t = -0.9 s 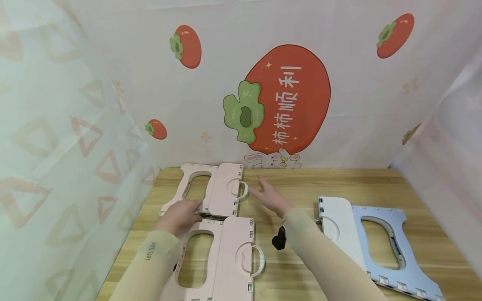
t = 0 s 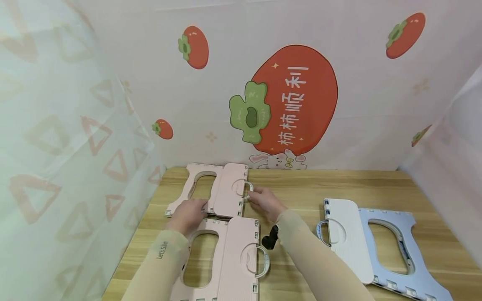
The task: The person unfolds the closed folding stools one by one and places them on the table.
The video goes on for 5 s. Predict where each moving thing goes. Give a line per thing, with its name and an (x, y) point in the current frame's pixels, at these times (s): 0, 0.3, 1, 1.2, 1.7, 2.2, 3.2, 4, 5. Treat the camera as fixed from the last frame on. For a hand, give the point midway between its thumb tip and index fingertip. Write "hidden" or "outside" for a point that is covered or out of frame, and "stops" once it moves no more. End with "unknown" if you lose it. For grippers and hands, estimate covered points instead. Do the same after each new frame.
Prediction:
pink and white folding stool: (217, 191) (218, 190) (218, 190) (218, 189) (218, 188) (221, 186) (225, 180) (230, 177) (232, 174)
left hand: (202, 214) (202, 214) (200, 211) (199, 211) (198, 210) (205, 205) (209, 205) (220, 200) (227, 199)
right hand: (245, 192) (247, 192) (247, 192) (247, 189) (248, 186) (252, 178) (254, 166) (253, 157) (244, 154)

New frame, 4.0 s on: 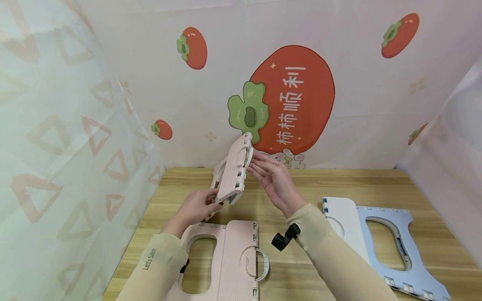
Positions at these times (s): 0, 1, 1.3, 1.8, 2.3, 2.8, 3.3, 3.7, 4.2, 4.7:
right hand: (252, 156) (242, 153) (239, 153) (237, 155) (235, 179) (221, 199) (222, 201) (223, 201) (221, 200) (226, 200)

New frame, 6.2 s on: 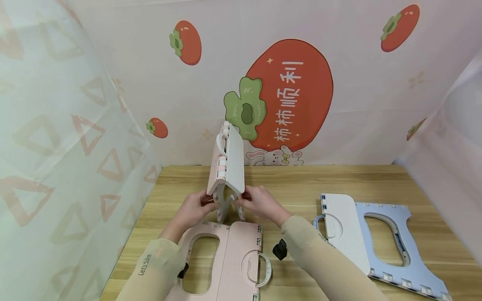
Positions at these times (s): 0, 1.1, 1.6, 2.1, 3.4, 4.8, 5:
right hand: (232, 201) (235, 200) (236, 200) (237, 200) (241, 200) stops

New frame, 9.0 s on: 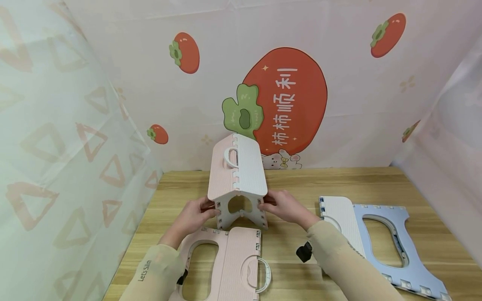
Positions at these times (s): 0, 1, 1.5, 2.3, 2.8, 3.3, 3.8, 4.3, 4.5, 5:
left hand: (216, 207) (209, 205) (199, 182) (227, 172) (227, 177) (227, 177) (228, 177) (227, 177) (229, 181) (227, 184)
right hand: (254, 205) (259, 200) (264, 180) (244, 174) stops

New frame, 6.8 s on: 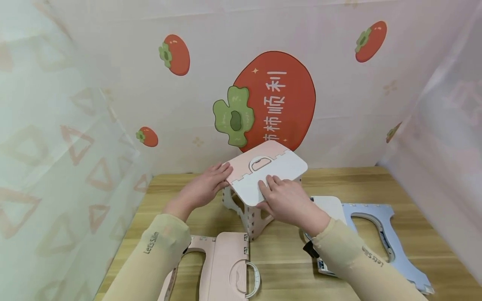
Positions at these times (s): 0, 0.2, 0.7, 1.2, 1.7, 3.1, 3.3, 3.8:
pink and white folding stool: (261, 183) (262, 184) (269, 184) (269, 184) (268, 184) (258, 184) (256, 184) (244, 185)
left hand: (227, 177) (231, 181) (249, 197) (249, 193) (246, 192) (228, 188) (228, 189) (235, 188)
right hand: (257, 195) (257, 197) (256, 195) (262, 193) (267, 193) (275, 186) (272, 188) (260, 187)

